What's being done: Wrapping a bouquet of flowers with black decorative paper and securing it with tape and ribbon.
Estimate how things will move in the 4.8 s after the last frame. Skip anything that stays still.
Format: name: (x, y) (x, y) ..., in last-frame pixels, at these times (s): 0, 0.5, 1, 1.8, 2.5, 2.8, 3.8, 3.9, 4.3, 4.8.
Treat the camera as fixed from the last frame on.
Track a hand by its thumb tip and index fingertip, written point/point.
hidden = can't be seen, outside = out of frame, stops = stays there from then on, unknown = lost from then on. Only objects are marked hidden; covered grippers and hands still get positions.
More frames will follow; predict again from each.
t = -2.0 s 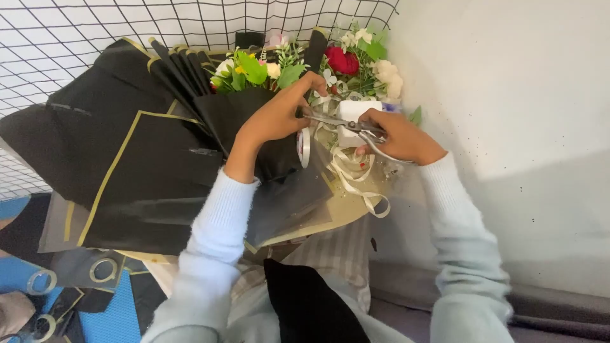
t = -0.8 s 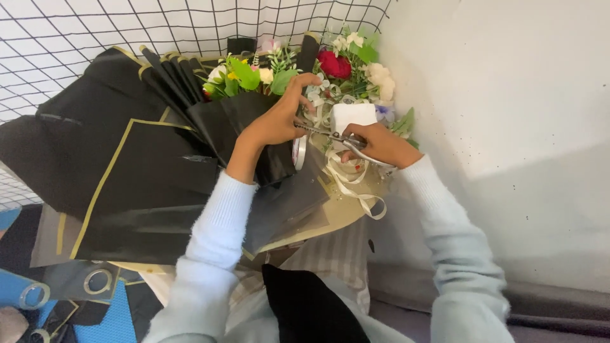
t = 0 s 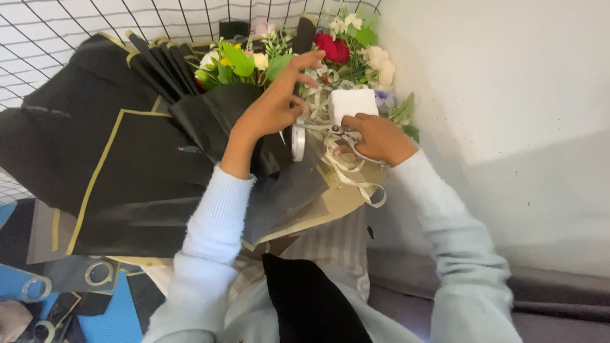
silver metal scissors: (341, 131) (353, 140) (336, 156) (321, 161) stops
roll of clear tape: (298, 143) (306, 147) (310, 156) stops
left hand: (297, 109)/(322, 69) (310, 107)/(317, 48) (305, 109)/(303, 34) (288, 109)/(321, 66) (264, 61)/(257, 21) (230, 55)/(221, 33) (283, 53)/(272, 12) (281, 60)/(282, 16) (236, 53)/(254, 21) (216, 53)/(237, 21)
right hand: (344, 147)/(349, 129) (356, 157)/(364, 138) (337, 166)/(346, 151) (329, 88)/(332, 87) (317, 124)/(317, 121) (263, 147)/(269, 142) (320, 94)/(327, 87) (314, 99)/(317, 97) (291, 161)/(297, 159) (256, 158)/(264, 154)

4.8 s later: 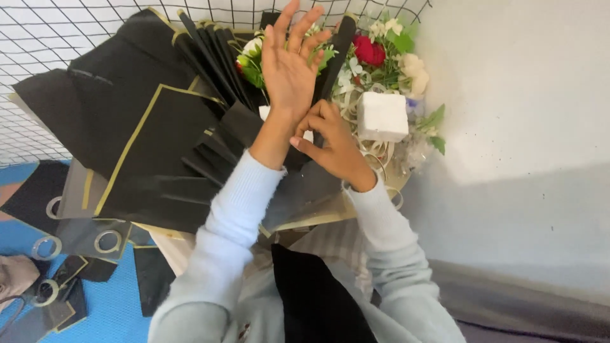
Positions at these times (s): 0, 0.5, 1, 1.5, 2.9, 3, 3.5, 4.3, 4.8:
pleated black wrapping paper sheet: (223, 145) (223, 145) (223, 145) (223, 145) (228, 162) (216, 171) (218, 177) (279, 103) (301, 68)
left hand: (268, 34)/(294, 4) (273, 33)/(301, 6) (311, 34)/(342, 16) (286, 25)/(305, 0) (179, 33)/(191, 31) (178, 59)/(184, 59) (205, 151)/(198, 134) (228, 73)/(209, 55) (276, 70)/(270, 51)
right hand: (291, 143)/(298, 140) (291, 138)/(303, 141) (365, 80)/(374, 74) (336, 132)/(340, 134) (253, 160)/(278, 146) (241, 169)/(268, 151) (222, 163)/(246, 140) (321, 71)/(335, 47) (358, 72)/(347, 58)

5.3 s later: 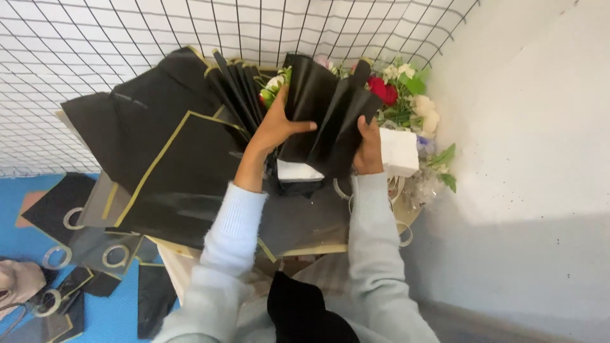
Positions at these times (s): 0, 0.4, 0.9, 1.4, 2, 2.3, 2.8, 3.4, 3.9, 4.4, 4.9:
pleated black wrapping paper sheet: (327, 112) (328, 110) (336, 116) (344, 109) (293, 128) (279, 127) (285, 124) (285, 118) (282, 123) stops
left hand: (326, 124)/(292, 82) (324, 125)/(317, 90) (321, 130)/(320, 121) (330, 132)/(335, 110) (277, 138)/(271, 130) (288, 162)/(286, 154) (293, 167)/(290, 145) (299, 120)/(295, 139) (288, 117)/(297, 142) (288, 117)/(297, 142) (300, 164)/(302, 150)
right hand: (364, 116)/(357, 105) (341, 125)/(361, 101) (344, 128)/(347, 115) (351, 120)/(350, 128) (298, 135)/(322, 143) (301, 137)/(304, 131) (296, 140)/(306, 126) (293, 173)/(286, 165) (271, 181)/(261, 180) (276, 181)/(272, 181) (328, 164)/(318, 160)

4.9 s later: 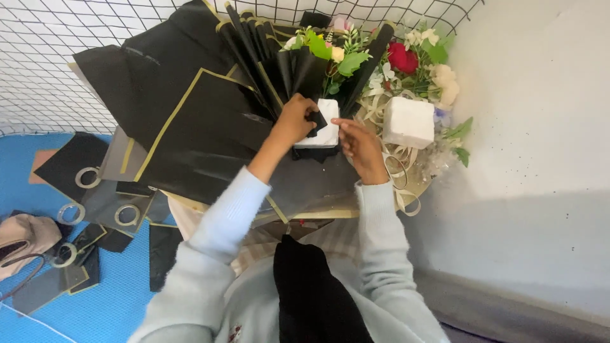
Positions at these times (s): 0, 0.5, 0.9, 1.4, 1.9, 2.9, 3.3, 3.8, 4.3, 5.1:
left hand: (313, 125)/(316, 111) (316, 132)/(315, 108) (316, 132)/(315, 108) (315, 131)/(314, 105) (315, 131)/(314, 102) (314, 130)/(315, 107) (315, 131)/(316, 107) (313, 130)/(315, 103) (315, 130)/(315, 99) (309, 102)/(313, 104)
right hand: (344, 125)/(334, 121) (339, 120)/(330, 118) (337, 121)/(329, 119) (337, 120)/(328, 117) (338, 120)/(329, 117) (333, 116)/(330, 122) (333, 119)/(322, 112) (340, 122)/(328, 118) (337, 120)/(324, 114) (319, 134)/(309, 131)

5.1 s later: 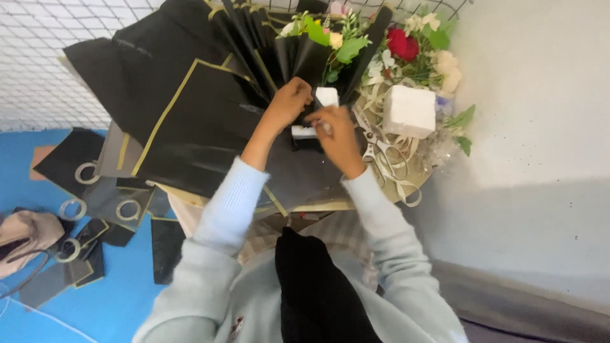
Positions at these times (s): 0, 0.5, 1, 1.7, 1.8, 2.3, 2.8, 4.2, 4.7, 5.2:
left hand: (306, 90)/(310, 92) (305, 71)/(308, 87) (308, 118)/(312, 95) (319, 114)/(313, 96) (320, 114)/(314, 96) (320, 115)/(314, 93) (314, 113)/(313, 92) (267, 63)/(293, 81) (261, 66)/(290, 73) (281, 70)/(298, 80)
right hand: (316, 123)/(306, 120) (285, 150)/(285, 151) (331, 131)/(320, 125) (332, 135)/(319, 129) (332, 135)/(318, 130) (328, 137)/(327, 134) (321, 136)/(315, 126) (321, 130)/(317, 130) (266, 159)/(266, 162) (302, 122)/(303, 101)

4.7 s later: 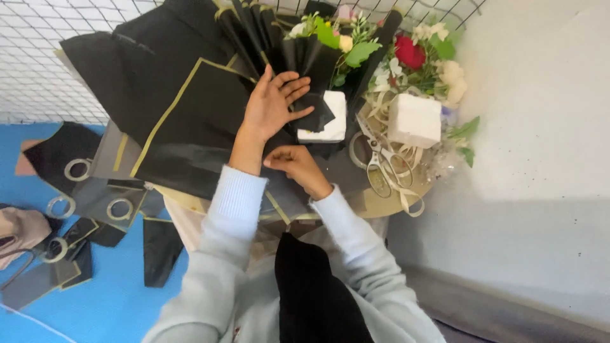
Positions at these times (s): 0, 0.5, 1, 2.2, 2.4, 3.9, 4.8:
pleated black wrapping paper sheet: (311, 71) (311, 71) (311, 71) (334, 72) (334, 70) (356, 67) (357, 69)
left hand: (267, 69)/(295, 77) (286, 74)/(303, 84) (298, 101)/(261, 91) (318, 115)/(286, 91) (320, 112)/(287, 87) (331, 120)/(300, 88) (333, 118)/(303, 89)
right hand: (267, 162)/(267, 165) (305, 126)/(307, 105) (303, 126)/(318, 95) (332, 128)/(352, 104) (335, 135)/(329, 123) (337, 132)/(330, 131) (337, 126)/(337, 137)

